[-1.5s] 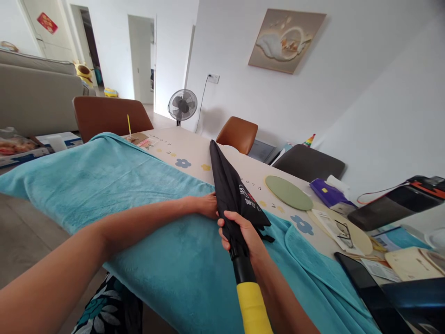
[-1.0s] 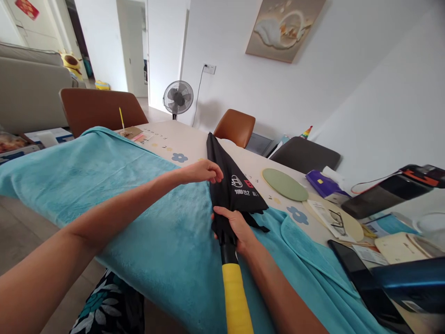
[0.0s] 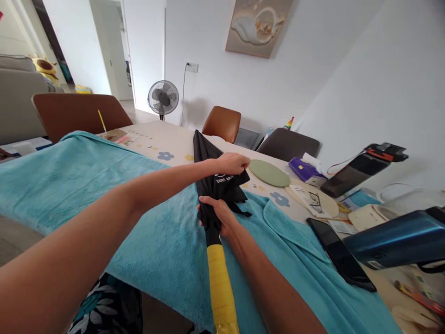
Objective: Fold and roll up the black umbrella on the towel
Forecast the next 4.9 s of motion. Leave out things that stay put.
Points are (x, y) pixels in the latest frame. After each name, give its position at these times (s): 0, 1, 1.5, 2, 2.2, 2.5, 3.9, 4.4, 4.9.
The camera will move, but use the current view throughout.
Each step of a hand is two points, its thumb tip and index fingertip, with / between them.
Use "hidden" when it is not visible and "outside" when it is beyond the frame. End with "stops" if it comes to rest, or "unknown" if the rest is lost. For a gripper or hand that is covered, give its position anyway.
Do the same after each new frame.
left hand: (239, 168)/(241, 171) (168, 172)/(169, 174) (180, 183)/(189, 185) (206, 187)/(207, 189) (212, 195)/(213, 191) (208, 201)/(210, 200) (198, 163)/(199, 165) (229, 172)/(242, 176) (223, 151)/(231, 155)
right hand: (200, 198)/(202, 203) (206, 192)/(205, 199) (212, 187)/(211, 201) (216, 185)/(201, 196) (213, 186)/(201, 195) (210, 185)/(199, 195) (196, 196)/(196, 200) stops

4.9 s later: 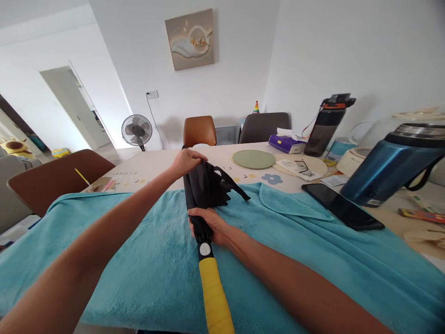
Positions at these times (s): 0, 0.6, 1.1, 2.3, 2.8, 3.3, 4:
black umbrella with yellow handle: (200, 199) (201, 199) (198, 201) (200, 202) (208, 195) (213, 198) (209, 199)
left hand: (199, 161)/(208, 161) (164, 177)/(165, 178) (156, 187)/(156, 191) (185, 207)/(186, 206) (200, 193)/(202, 190) (194, 205)/(196, 204) (217, 174)/(225, 177)
right hand: (188, 212)/(192, 215) (191, 210)/(192, 214) (191, 212)/(194, 214) (191, 214)/(193, 216) (201, 203)/(199, 207) (202, 208)/(203, 210) (198, 213)/(201, 213)

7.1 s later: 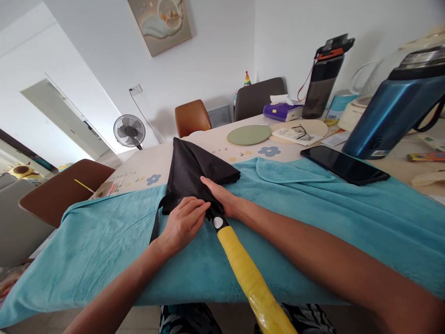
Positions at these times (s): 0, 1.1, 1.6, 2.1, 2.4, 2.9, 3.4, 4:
black umbrella with yellow handle: (200, 189) (205, 174) (202, 174) (210, 160) (216, 160) (198, 190) (194, 193) (201, 192)
left hand: (202, 213)/(214, 204) (197, 175)/(200, 169) unknown
right hand: (200, 179)/(197, 194) (198, 181)/(198, 185) (192, 182)/(192, 188) (197, 169)/(201, 172) (200, 167)/(205, 172) (184, 202)/(189, 204) (185, 201)/(178, 211) (188, 203)/(192, 205)

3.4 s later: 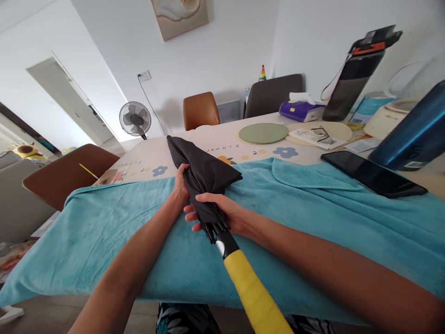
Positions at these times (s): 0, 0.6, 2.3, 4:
black umbrella with yellow handle: (205, 189) (213, 189) (208, 192) (218, 180)
left hand: (191, 165)/(198, 164) (195, 157)/(197, 146) (214, 224)/(223, 217) (200, 178)/(203, 178)
right hand: (197, 198)/(189, 208) (200, 200)/(203, 202) (204, 188)/(205, 199) (208, 189)/(208, 196)

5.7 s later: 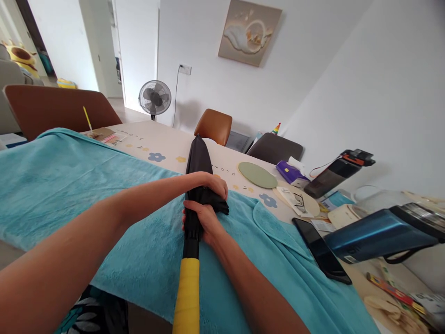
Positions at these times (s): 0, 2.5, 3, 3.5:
right hand: (184, 203)/(186, 206) (194, 197)/(190, 206) stops

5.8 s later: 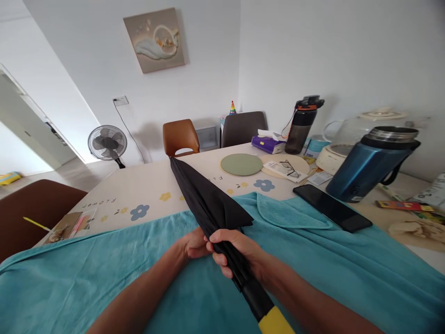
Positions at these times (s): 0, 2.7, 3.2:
left hand: (226, 240)/(228, 246) (201, 219)/(204, 223) (211, 235)/(214, 232)

